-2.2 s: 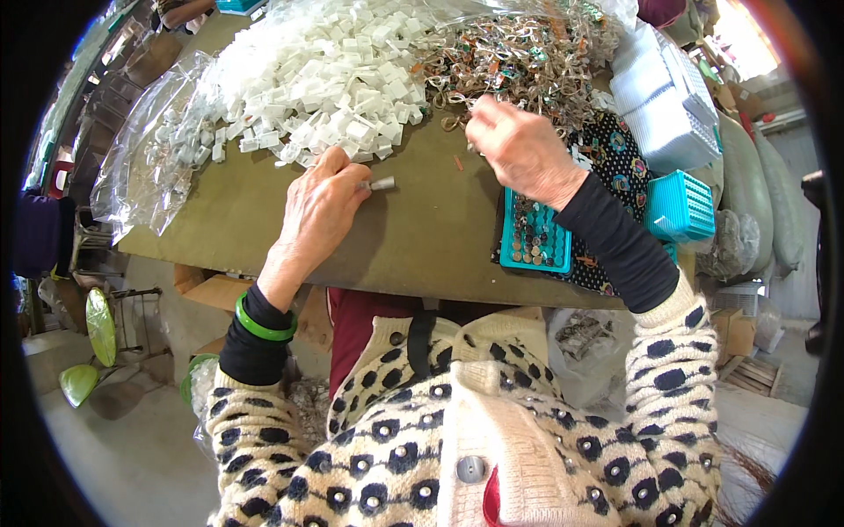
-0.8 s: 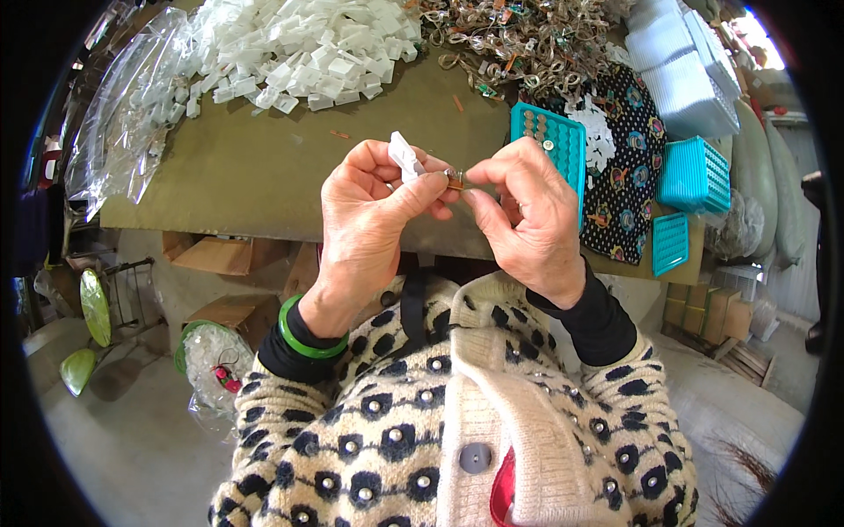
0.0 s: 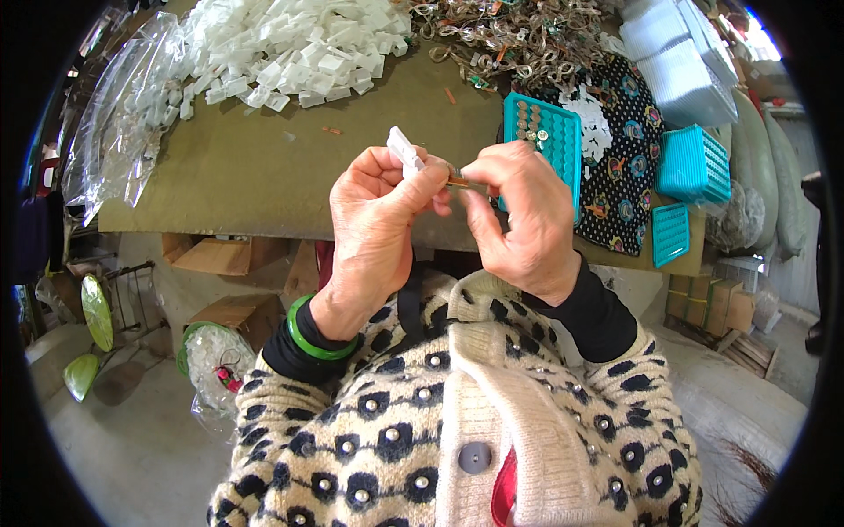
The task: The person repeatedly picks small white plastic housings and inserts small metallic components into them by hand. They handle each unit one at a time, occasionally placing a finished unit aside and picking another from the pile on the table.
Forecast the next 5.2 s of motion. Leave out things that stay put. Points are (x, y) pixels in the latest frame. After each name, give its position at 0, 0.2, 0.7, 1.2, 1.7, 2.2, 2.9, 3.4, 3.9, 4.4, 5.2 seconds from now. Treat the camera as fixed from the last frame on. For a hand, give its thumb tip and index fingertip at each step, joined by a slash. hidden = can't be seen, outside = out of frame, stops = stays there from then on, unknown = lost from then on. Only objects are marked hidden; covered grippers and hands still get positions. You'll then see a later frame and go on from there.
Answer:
white hinged plastic housing: (405, 152) (408, 151) (440, 150) (449, 159) (455, 167) (455, 164) (447, 176) (435, 166) (437, 172) (450, 191) (468, 175)
coiled LED wire with small circuit board: (460, 182) (467, 171) (472, 172) (468, 175) (472, 186) (469, 186) (472, 190) (471, 192) (479, 219) (466, 250) (479, 233)
left hand: (436, 167)/(421, 159) (434, 172)/(426, 149) (442, 182)/(442, 145) (450, 199)/(440, 163) (454, 202)/(446, 169) (459, 201)/(448, 173) (447, 189)/(441, 166) (438, 184)/(433, 150) (435, 192)/(442, 163) (448, 209)/(453, 189) (469, 200)/(470, 168)
right hand: (479, 185)/(481, 178) (479, 178)/(484, 172) (483, 175)/(482, 165) (479, 184)/(480, 184) (481, 190)/(483, 187) (479, 197)/(480, 192) (478, 193)/(486, 191) (464, 193)/(475, 191) (520, 181)/(521, 170) (547, 136)/(556, 137) (537, 173)/(543, 166)

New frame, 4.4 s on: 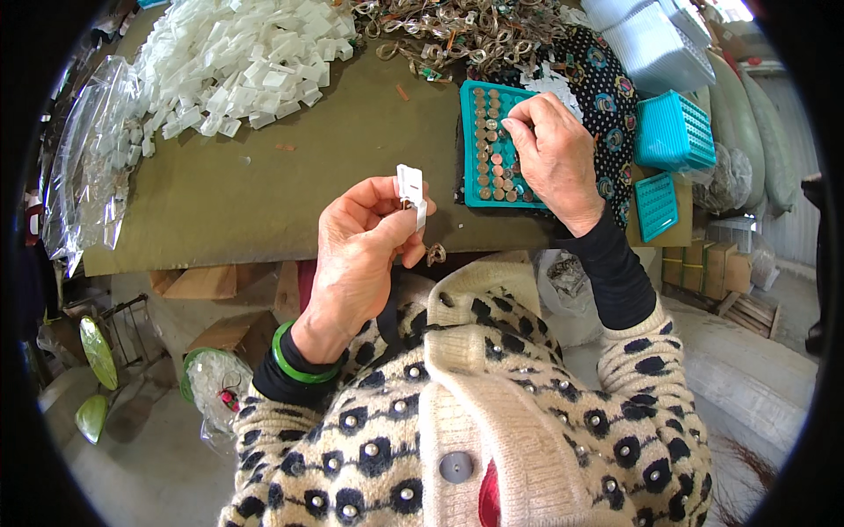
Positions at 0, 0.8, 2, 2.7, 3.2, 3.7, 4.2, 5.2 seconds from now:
white hinged plastic housing: (411, 194) (429, 174) (434, 198) (456, 173) (453, 172) (456, 186) (420, 183) (438, 194)
coiled LED wire with small circuit board: (435, 253) (447, 234) (464, 243) (467, 225) (468, 212) hidden hidden (451, 229)
left hand: (412, 212)/(415, 191) (432, 201)/(430, 166) (436, 209)/(424, 205) (438, 191)/(454, 173) (434, 197)/(447, 176) (440, 213)/(448, 185) (415, 215)/(419, 193) (417, 201)/(423, 178)
right hand: (511, 121)/(521, 121) (502, 163)/(506, 155) (532, 166)/(518, 142) (482, 190)/(488, 180) (471, 190)/(477, 179) (464, 201)/(474, 193) (421, 194)/(416, 160) (446, 188)/(442, 172)

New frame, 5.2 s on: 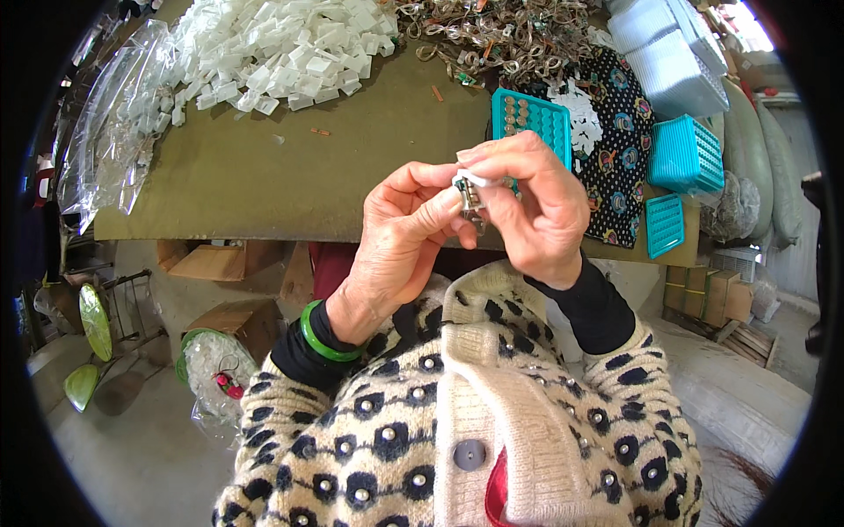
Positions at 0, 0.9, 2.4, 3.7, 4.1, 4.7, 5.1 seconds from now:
white hinged plastic housing: (470, 188) (450, 187) (471, 207) (465, 172) (456, 169) (446, 162) (451, 158)
coiled LED wire with small circuit board: (477, 223) (494, 225) hidden hidden (473, 209) (465, 199) (469, 196)
left hand: (448, 193)/(455, 174) (430, 188)/(436, 166) (453, 188)/(467, 177) (454, 165)/(466, 150) (436, 162)/(446, 144) (424, 154)/(433, 132) (429, 153)/(438, 131)
right hand: (477, 184)/(476, 168) (577, 174)/(575, 156) (510, 191)/(504, 185) (520, 186)/(528, 154) (590, 163)/(594, 160) (584, 148)/(587, 144) (598, 163)/(593, 157)

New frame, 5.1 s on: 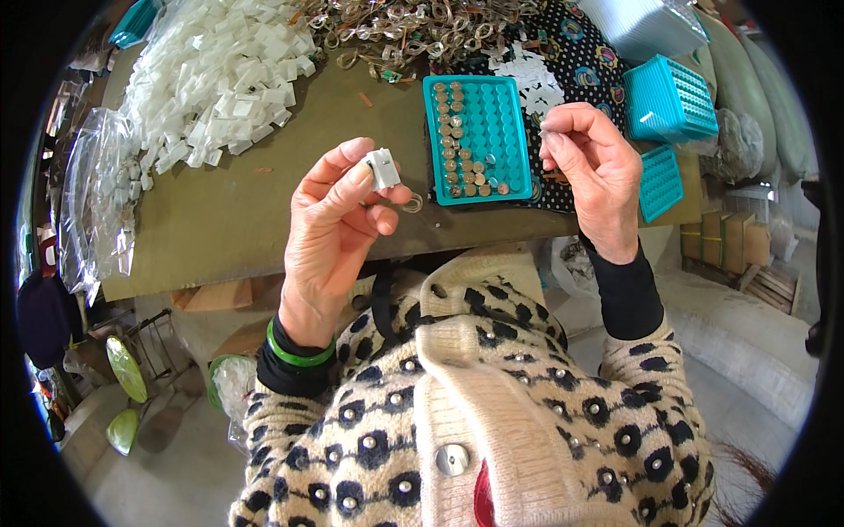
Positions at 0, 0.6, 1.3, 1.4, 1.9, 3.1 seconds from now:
white hinged plastic housing: (382, 169) (383, 178) (384, 180) (386, 182) (390, 186) (395, 186)
small translucent plastic tab: (543, 133) (440, 164) (434, 166) (434, 166) (429, 168) (428, 175)
left hand: (356, 170)/(365, 144) (356, 177)/(363, 147) (359, 179)/(364, 154) (360, 179)/(365, 155) (364, 180)/(369, 155) (371, 184)/(372, 160)
right hand: (551, 134)/(545, 127) (454, 159)/(448, 157) (447, 163)/(440, 159) (448, 163)/(439, 159) (446, 165)/(436, 161) (443, 169)/(436, 165)

